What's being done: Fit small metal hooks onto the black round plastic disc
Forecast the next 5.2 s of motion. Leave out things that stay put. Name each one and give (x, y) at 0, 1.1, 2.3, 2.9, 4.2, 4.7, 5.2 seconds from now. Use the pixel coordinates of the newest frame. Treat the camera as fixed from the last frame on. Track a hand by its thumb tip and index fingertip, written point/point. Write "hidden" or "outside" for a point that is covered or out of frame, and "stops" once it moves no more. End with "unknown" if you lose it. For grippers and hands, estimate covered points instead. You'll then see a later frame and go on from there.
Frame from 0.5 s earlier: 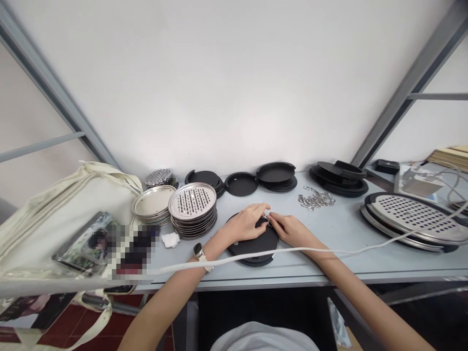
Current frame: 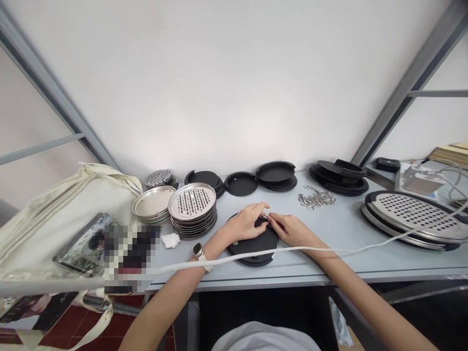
left hand: (265, 224)/(272, 209) (267, 223)/(274, 218) (266, 225)/(275, 214) (267, 224)/(274, 219) (266, 215)/(269, 218) (264, 216)/(271, 219) (266, 216)/(273, 219)
right hand: (270, 220)/(271, 229) (271, 221)/(271, 231) (272, 219)/(273, 231) (271, 222)/(266, 220) (276, 222)/(274, 221) (274, 222)/(271, 229) (271, 222)/(267, 222)

